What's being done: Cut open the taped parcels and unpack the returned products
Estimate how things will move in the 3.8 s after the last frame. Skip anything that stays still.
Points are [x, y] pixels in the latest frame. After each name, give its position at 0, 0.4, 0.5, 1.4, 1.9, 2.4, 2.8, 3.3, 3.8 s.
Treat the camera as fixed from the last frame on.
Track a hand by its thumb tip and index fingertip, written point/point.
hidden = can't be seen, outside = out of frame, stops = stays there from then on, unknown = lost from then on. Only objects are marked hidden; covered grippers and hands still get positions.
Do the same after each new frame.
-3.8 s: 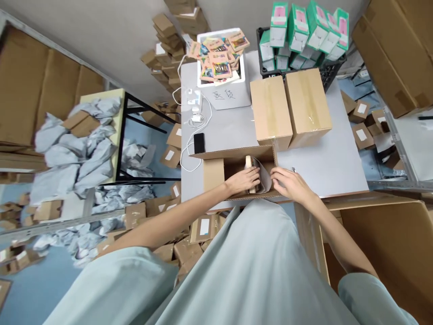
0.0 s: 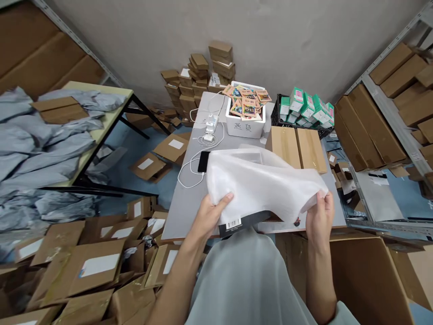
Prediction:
illustrated paperback book: [241, 194] [250, 187] [263, 183] [264, 200] [260, 198] [253, 203] [254, 199] [254, 199] [249, 190]
white foam wrapping sheet: [264, 185] [250, 183] [266, 181] [272, 189] [267, 186] [260, 189] [259, 186] [260, 183] [271, 178]
right hand: [314, 190]/[309, 190] [233, 215]/[245, 194] [252, 199]/[255, 191] [280, 193]/[279, 184] [272, 194]/[273, 185] [272, 197]/[270, 189] [275, 192]/[275, 184] [278, 188]/[275, 189] [280, 199]/[275, 212]

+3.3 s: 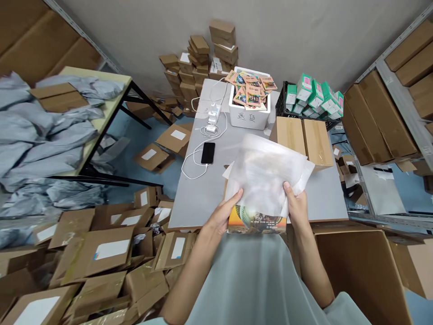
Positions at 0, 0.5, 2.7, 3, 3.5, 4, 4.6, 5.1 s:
illustrated paperback book: [260, 191] [256, 183] [238, 179] [259, 150] [270, 187] [244, 193] [285, 182] [296, 197]
white foam wrapping sheet: [267, 176] [280, 171] hidden [265, 199] stops
left hand: [244, 188]/[250, 192] [255, 194]/[253, 192] [227, 209]/[225, 198] [255, 185]/[253, 175] [264, 205]/[258, 180] [235, 207]/[238, 188] [261, 211]/[259, 188] [291, 209]/[281, 199]
right hand: [286, 182]/[281, 182] [287, 193]/[282, 205] unknown

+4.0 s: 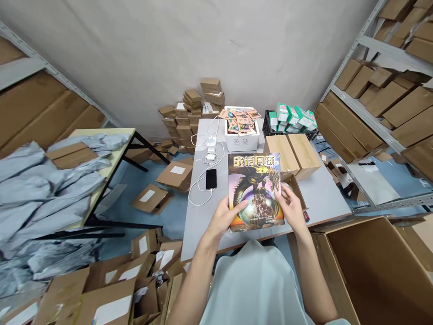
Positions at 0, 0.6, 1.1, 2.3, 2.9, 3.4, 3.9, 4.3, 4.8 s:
illustrated paperback book: [255, 190] [284, 175] [295, 187] [308, 181] [303, 195] [300, 176] [328, 179] [294, 176] [291, 180]
left hand: [251, 200]/[249, 191] [272, 199]/[266, 184] [293, 193]/[285, 192] [306, 188]/[293, 183] [294, 184]/[290, 182] [296, 181]/[287, 179] [333, 202]/[342, 189] [290, 178]/[282, 175] [297, 182]/[287, 181]
right hand: [277, 192]/[275, 183] [288, 181]/[284, 179] [305, 186]/[296, 183] [327, 192]/[311, 187] [316, 188]/[310, 184] [315, 181]/[303, 176] [315, 171]/[291, 174] [314, 179]/[296, 169] [297, 189]/[300, 167]

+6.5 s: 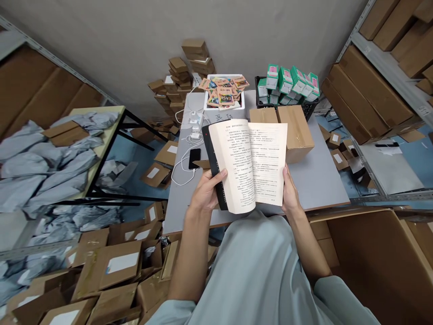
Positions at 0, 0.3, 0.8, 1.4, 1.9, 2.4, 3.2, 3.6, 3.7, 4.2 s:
illustrated paperback book: [250, 166] [250, 166] [251, 166] [252, 171] [256, 170] [256, 161] [217, 86] [224, 88] stops
left hand: [228, 169]/[229, 168] [230, 169]/[231, 168] [232, 171]/[232, 169] [252, 170]/[245, 168] [255, 170]/[254, 161] [236, 171]/[239, 164] [203, 91]/[200, 87] [192, 124]/[190, 124] [184, 134]/[183, 132] [187, 204]/[191, 205]
right hand: [285, 165]/[273, 155] [287, 165]/[275, 155] [288, 167]/[277, 155] [274, 170]/[268, 155] [250, 182]/[265, 154] [269, 152]/[269, 144] [221, 90]/[223, 84] [238, 118]/[239, 115] [248, 122]/[248, 120] [286, 180]/[280, 183]

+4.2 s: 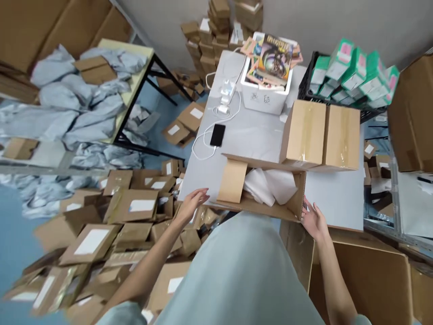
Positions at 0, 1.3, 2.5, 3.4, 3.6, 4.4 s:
white foam wrapping sheet: [269, 186] outside hidden hidden hidden hidden
open cardboard box: [262, 188] outside hidden hidden hidden hidden
taped cardboard parcel: [341, 138] [341, 138] [341, 138] [340, 142] [345, 144] [350, 191]
left hand: [207, 189]/[209, 189] outside [192, 226]/[194, 212] [326, 182]/[322, 169] [335, 176]/[327, 162] [361, 195]/[357, 173]
right hand: [313, 201]/[303, 198] outside [267, 231]/[264, 218] [324, 162]/[345, 160] [337, 165]/[353, 163] [363, 224]/[375, 214]

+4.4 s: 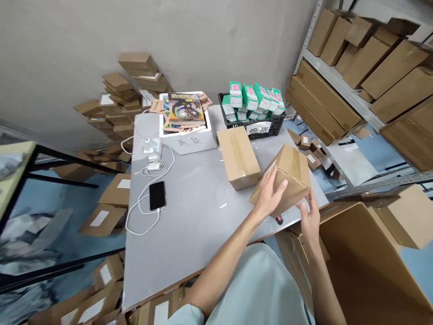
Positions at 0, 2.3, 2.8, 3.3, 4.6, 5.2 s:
taped cardboard parcel: [284, 181] [188, 236] [180, 244] [194, 237] [182, 227] [181, 228]
left hand: [286, 180]/[279, 165] [148, 263]/[172, 248] [166, 257]/[170, 249] [166, 263]/[174, 255] [142, 245]/[157, 235] [144, 260]/[168, 250]
right hand: [301, 201]/[311, 186] [244, 213]/[237, 213] [232, 219]/[233, 212] [245, 218]/[247, 216] [241, 200]/[239, 199] [236, 219]/[238, 213]

